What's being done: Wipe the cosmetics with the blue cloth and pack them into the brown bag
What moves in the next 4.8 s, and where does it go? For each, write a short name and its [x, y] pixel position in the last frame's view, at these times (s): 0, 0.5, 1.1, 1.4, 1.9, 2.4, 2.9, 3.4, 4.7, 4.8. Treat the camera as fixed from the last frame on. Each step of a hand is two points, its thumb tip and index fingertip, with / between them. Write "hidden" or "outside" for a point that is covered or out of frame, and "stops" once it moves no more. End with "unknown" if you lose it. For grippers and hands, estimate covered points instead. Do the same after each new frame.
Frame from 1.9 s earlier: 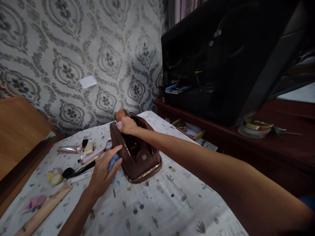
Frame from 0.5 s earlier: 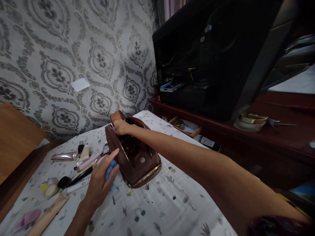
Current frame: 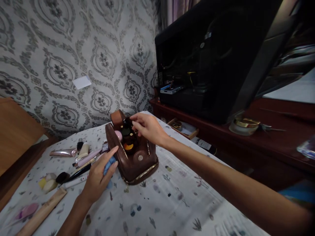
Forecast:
rounded pink cosmetic case: [118, 135] hidden hidden hidden [115, 127] [115, 128] [114, 128] [114, 127] [117, 127] [117, 128]
right hand: [133, 124]/[128, 121] [124, 144]/[120, 143] [118, 145]/[116, 143] [119, 139]/[116, 138] [118, 131]/[115, 128] [117, 129]/[116, 128] [117, 129]/[115, 127] [117, 128]/[115, 127] [116, 124]/[114, 124] [114, 122]/[112, 125]

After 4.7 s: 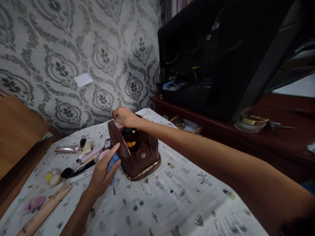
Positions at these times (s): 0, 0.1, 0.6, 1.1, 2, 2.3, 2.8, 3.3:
blue cloth: [113, 162] [112, 162] [92, 169] [75, 163] [79, 171] [82, 170] hidden hidden
pale pink tube with silver cap: [91, 155] [91, 155] [91, 155] [91, 155] [91, 155] [91, 155] [91, 153] [101, 184]
left hand: [118, 160]/[118, 144] [117, 160]/[114, 143] [96, 166]/[97, 159] [76, 162]/[78, 155] [92, 155]/[94, 150] [94, 154]/[93, 150] [88, 156]/[89, 152] [91, 191]/[96, 182]
right hand: [118, 121]/[116, 121] [116, 119]/[114, 123] [102, 202]/[107, 206] [103, 191]/[97, 192] [102, 194]/[98, 194] [103, 193]/[99, 194] [100, 188]/[98, 188] [103, 178]/[100, 179]

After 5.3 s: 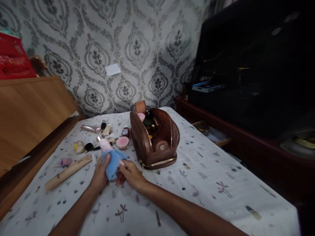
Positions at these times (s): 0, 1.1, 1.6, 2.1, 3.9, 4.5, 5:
blue cloth: [114, 163] [116, 181] [123, 191] [115, 174] [134, 167] [135, 165] [135, 168]
pale pink tube with silver cap: [107, 147] [117, 151] [129, 146] [130, 176] hidden hidden hidden
left hand: [110, 155]/[114, 156] [121, 172]/[122, 168] [128, 185]/[125, 186] [118, 165]/[119, 158] [135, 156]/[132, 160] [137, 158]/[136, 161] [137, 158]/[136, 161]
right hand: [114, 163]/[115, 172] [114, 161]/[115, 163] [127, 156]/[124, 157] [129, 182]/[134, 188] unknown

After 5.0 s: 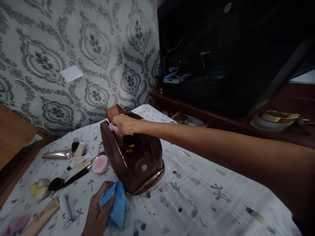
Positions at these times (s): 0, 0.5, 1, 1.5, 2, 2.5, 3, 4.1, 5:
blue cloth: [115, 204] [116, 204] [116, 205] [116, 206] [116, 205] [116, 204] [116, 205] [117, 205] [103, 206]
left hand: [115, 189]/[117, 190] [115, 191]/[116, 190] [116, 190]/[118, 190] [116, 190]/[117, 192] [116, 190]/[118, 191] [117, 190]/[118, 190] [116, 191]/[118, 191] [116, 194]/[117, 186] [104, 199]/[105, 193]
right hand: [120, 136]/[115, 132] [119, 132]/[114, 131] [120, 132]/[114, 132] [115, 128]/[116, 128] [116, 129]/[114, 129] [116, 128]/[116, 129] [115, 128]/[114, 129] [113, 125]/[118, 130] [102, 223]/[99, 222]

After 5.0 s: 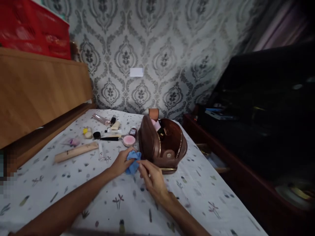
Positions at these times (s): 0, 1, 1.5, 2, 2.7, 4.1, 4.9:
blue cloth: [133, 161] [123, 147] [124, 149] [124, 150] [121, 146] [101, 127] [104, 155]
shiny rose-gold tube: [101, 119] [101, 119] [101, 119] [101, 119] [101, 119] [105, 124] [116, 153]
left hand: [135, 158]/[136, 156] [119, 150]/[124, 144] [121, 151]/[125, 146] [119, 151]/[125, 145] [115, 146]/[121, 141] [99, 124]/[104, 124] [102, 155]/[114, 148]
right hand: [140, 165]/[135, 165] [119, 153]/[121, 155] [119, 153]/[121, 155] [120, 153]/[121, 156] [119, 152]/[119, 152] [119, 154]/[117, 155] [120, 156]/[120, 151]

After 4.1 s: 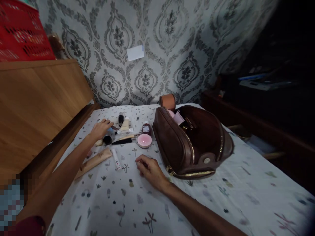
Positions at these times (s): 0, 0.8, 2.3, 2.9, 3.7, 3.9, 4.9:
blue cloth: [110, 131] [120, 169] [122, 144] [140, 154] [119, 146] [119, 147] [140, 161]
shiny rose-gold tube: [113, 127] [133, 162] [138, 158] [154, 164] [144, 162] [145, 162] [152, 177]
slim black cosmetic tube: [122, 141] [122, 141] [122, 141] [122, 141] [122, 141] [126, 140] [131, 147]
left hand: [106, 129]/[112, 127] [118, 169]/[129, 158] [129, 138]/[131, 139] [144, 151]/[139, 146] [116, 147]/[119, 142] [116, 148]/[119, 144] [142, 163]/[147, 155]
right hand: [138, 164]/[135, 165] [139, 166]/[137, 158] [136, 177]/[134, 160] [137, 172]/[139, 160] [145, 162]/[141, 155] [145, 161]/[141, 156] [146, 156]/[145, 158]

